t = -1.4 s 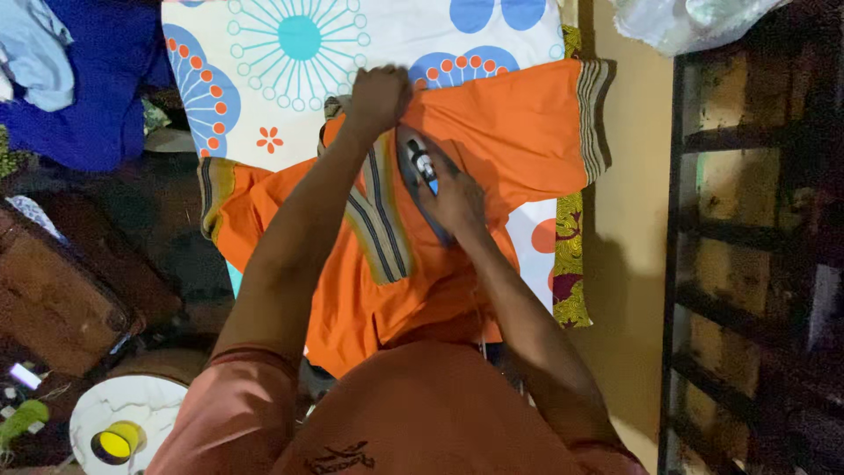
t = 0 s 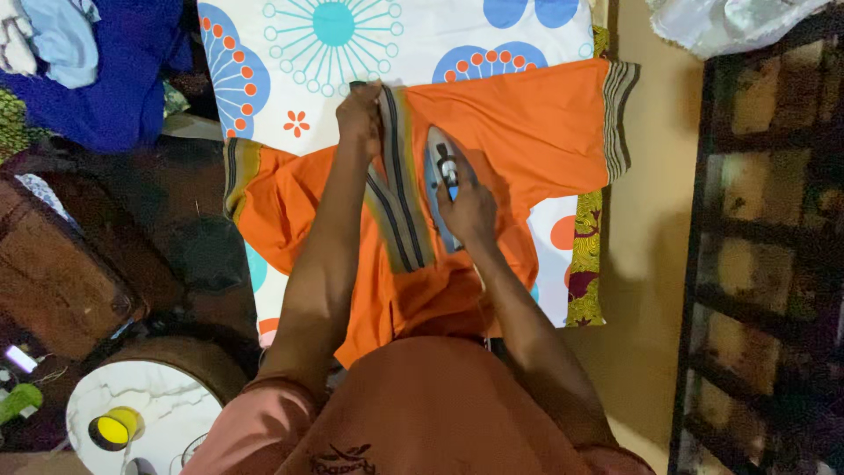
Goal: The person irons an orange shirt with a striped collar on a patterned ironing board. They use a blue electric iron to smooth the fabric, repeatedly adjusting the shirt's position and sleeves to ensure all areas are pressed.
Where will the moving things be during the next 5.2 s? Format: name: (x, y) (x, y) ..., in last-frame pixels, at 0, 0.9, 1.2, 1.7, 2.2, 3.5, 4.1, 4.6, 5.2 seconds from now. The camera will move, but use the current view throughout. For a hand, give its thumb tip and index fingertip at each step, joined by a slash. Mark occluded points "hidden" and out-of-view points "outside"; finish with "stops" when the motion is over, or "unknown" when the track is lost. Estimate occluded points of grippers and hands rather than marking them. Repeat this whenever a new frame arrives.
orange shirt with striped collar: (415, 214) (403, 212) (404, 213) (399, 217) (401, 213) (402, 217) (395, 217) (393, 214) (403, 223)
blue electric iron: (448, 185) (439, 176) (441, 177) (414, 212) (412, 177) (396, 228) (379, 210) (374, 233) (371, 206)
left hand: (372, 85)/(370, 96) (264, 132)/(264, 143) (269, 141)/(257, 145) (387, 125)/(386, 119) (362, 97)/(348, 62) (299, 140)/(299, 127) (266, 130)/(266, 126) (273, 131)/(266, 132) (275, 158)/(265, 159)
right hand: (441, 186)/(461, 148) (433, 177)/(447, 139) (435, 178)/(448, 140) (410, 216)/(420, 175) (405, 175)/(422, 140) (394, 232)/(399, 196) (375, 209)/(388, 170) (375, 242)/(379, 205) (368, 210)/(374, 168)

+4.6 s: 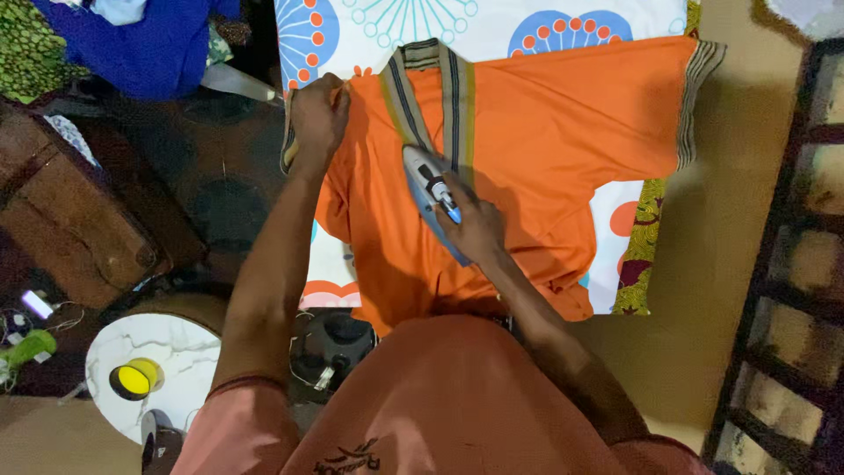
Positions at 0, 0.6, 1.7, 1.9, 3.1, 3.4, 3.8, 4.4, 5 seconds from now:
blue electric iron: (438, 201) (439, 172) (456, 173) (454, 158) (494, 140) (497, 132) (474, 155) (509, 158) (519, 122)
left hand: (348, 86)/(340, 87) (348, 114)/(337, 114) (416, 84)/(416, 74) (413, 77)/(405, 58) (442, 51)/(434, 55) (429, 58)/(428, 54) (443, 49)/(443, 44) (518, 57)/(523, 43) (480, 58)/(475, 47)
right hand: (437, 209)/(448, 172) (435, 176)/(449, 133) (452, 177)/(475, 141) (450, 160)/(468, 119) (489, 145)/(511, 112) (491, 136)/(521, 101) (470, 156)/(489, 122) (501, 166)/(526, 138) (512, 119)/(544, 93)

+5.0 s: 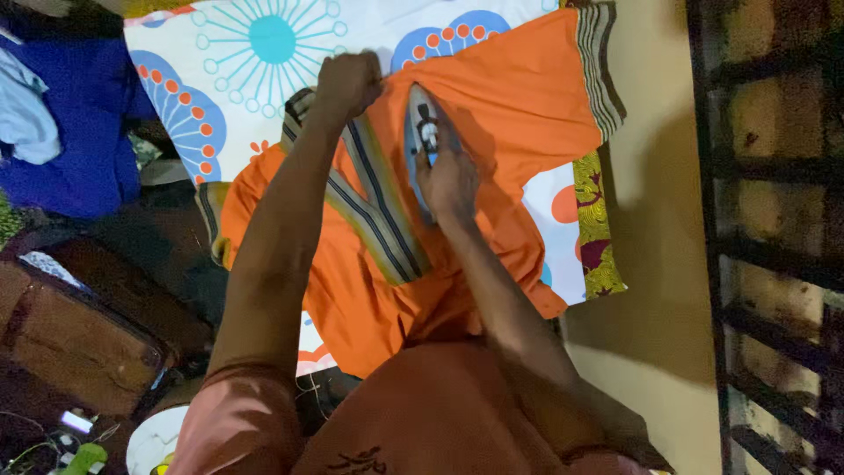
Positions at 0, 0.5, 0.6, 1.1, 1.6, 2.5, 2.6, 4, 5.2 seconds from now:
orange shirt with striped collar: (393, 222) (395, 214) (397, 213) (400, 211) (403, 221) (400, 223) (404, 223) (428, 203) (456, 179)
blue electric iron: (429, 149) (432, 139) (423, 140) (448, 147) (482, 178) (474, 186) (458, 200) (542, 214) (637, 211)
left hand: (378, 87)/(370, 79) (372, 94)/(357, 75) (364, 93)/(355, 77) (410, 186)/(412, 155) (422, 232)/(411, 197) (445, 249)/(428, 213) (440, 268)/(425, 232) (343, 274)/(314, 288) (243, 201)/(271, 212)
right hand: (420, 149)/(443, 112) (427, 138)/(441, 99) (415, 145)/(429, 102) (437, 135)/(460, 96) (469, 170)/(501, 145) (459, 175)/(475, 143) (446, 194)/(457, 160) (535, 204)/(557, 179) (504, 41)/outside

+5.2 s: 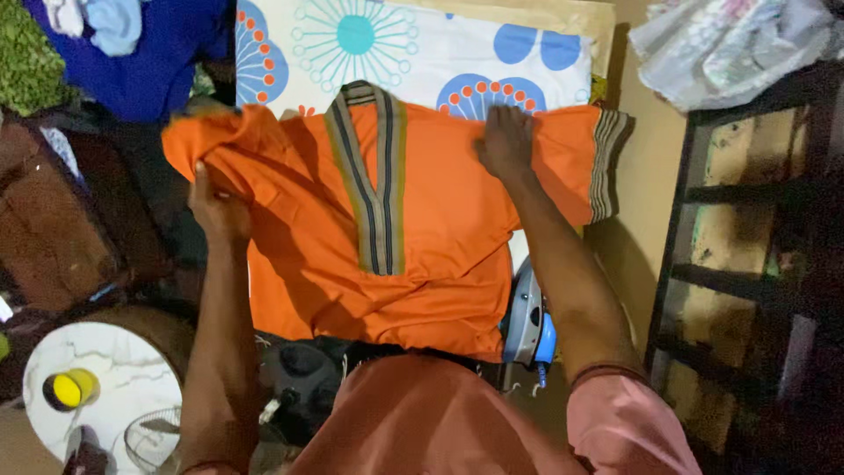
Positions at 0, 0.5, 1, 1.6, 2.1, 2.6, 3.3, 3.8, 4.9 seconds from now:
orange shirt with striped collar: (389, 224) (391, 220) (381, 223) (365, 229) (353, 220) (378, 212) (389, 205) (408, 206) (392, 218)
blue electric iron: (530, 317) (530, 317) (530, 317) (530, 317) (530, 317) (530, 317) (551, 311) (532, 320) (344, 210)
left hand: (199, 166)/(220, 185) (251, 158)/(254, 154) (269, 182)/(266, 181) (238, 169)/(219, 145) (183, 143)/(170, 143) (194, 144)/(199, 148) (249, 87)/(230, 52) (245, 70)/(230, 53) (293, 283)/(289, 280)
right hand: (473, 137)/(494, 110) (584, 141)/(599, 141) (536, 96)/(553, 83) (231, 143)/(254, 113) (201, 67)/(198, 57) (371, 203)/(362, 190) (555, 303)/(579, 316) (526, 312)/(549, 315) (337, 197)/(349, 171)

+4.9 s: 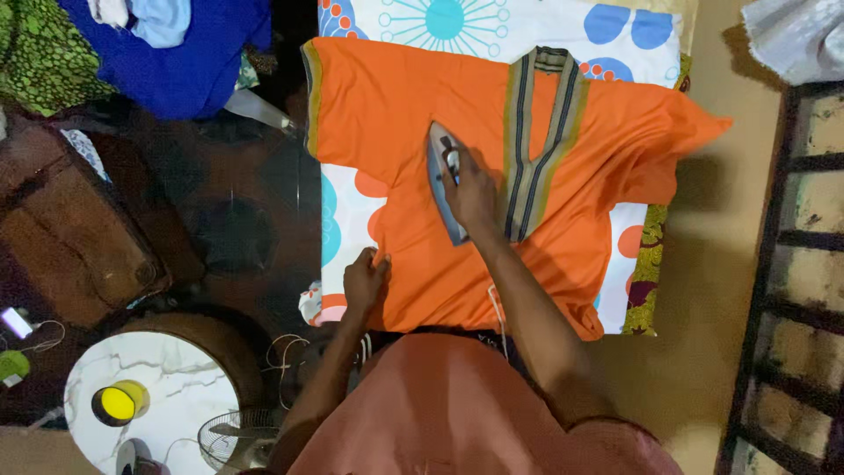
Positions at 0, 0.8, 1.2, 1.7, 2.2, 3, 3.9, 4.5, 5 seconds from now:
blue electric iron: (451, 178) (454, 169) (454, 177) (447, 197) (428, 228) (434, 204) (417, 255) (415, 270) (448, 233)
left hand: (388, 255)/(378, 255) (390, 261)/(377, 257) (388, 264)/(374, 261) (388, 265)/(375, 274) (385, 260)/(376, 273) (381, 261)/(375, 268) (378, 260)/(372, 276) (379, 273)/(372, 283) (377, 272)/(372, 283)
right hand: (446, 165)/(460, 138) (444, 157)/(459, 128) (442, 168)/(460, 143) (436, 190)/(457, 163) (419, 226)/(434, 197) (423, 199)/(437, 170) (417, 259)/(418, 226) (419, 279)/(412, 247) (441, 226)/(456, 196)

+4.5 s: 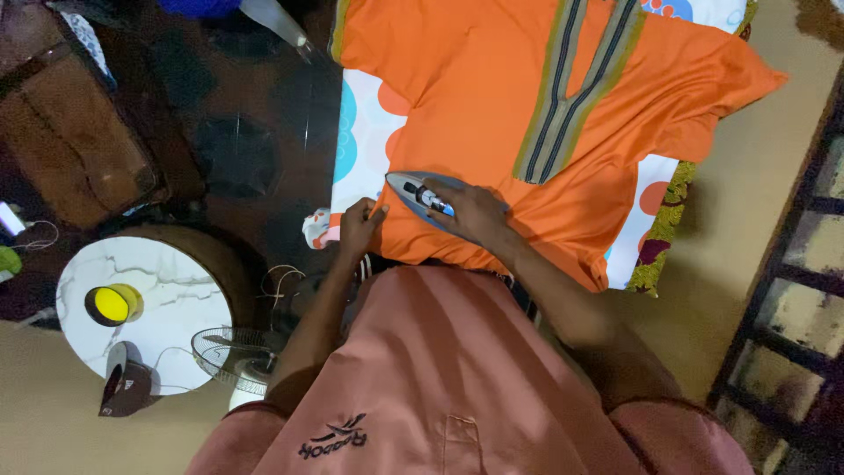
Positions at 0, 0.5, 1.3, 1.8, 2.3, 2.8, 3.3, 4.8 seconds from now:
orange shirt with striped collar: (514, 129) (517, 134) (528, 128) (527, 121) (530, 118) (525, 122) (522, 124) (520, 131)
blue electric iron: (429, 202) (466, 167) (497, 126) (512, 97) (524, 80) (498, 96) (457, 153) (676, 227)
right hand: (431, 214)/(426, 180) (460, 161)/(480, 129) (493, 109)/(518, 103) (515, 72)/(538, 68) (525, 55)/(545, 61) (492, 89)/(513, 59) (447, 158)/(462, 126) (661, 207)/(676, 202)

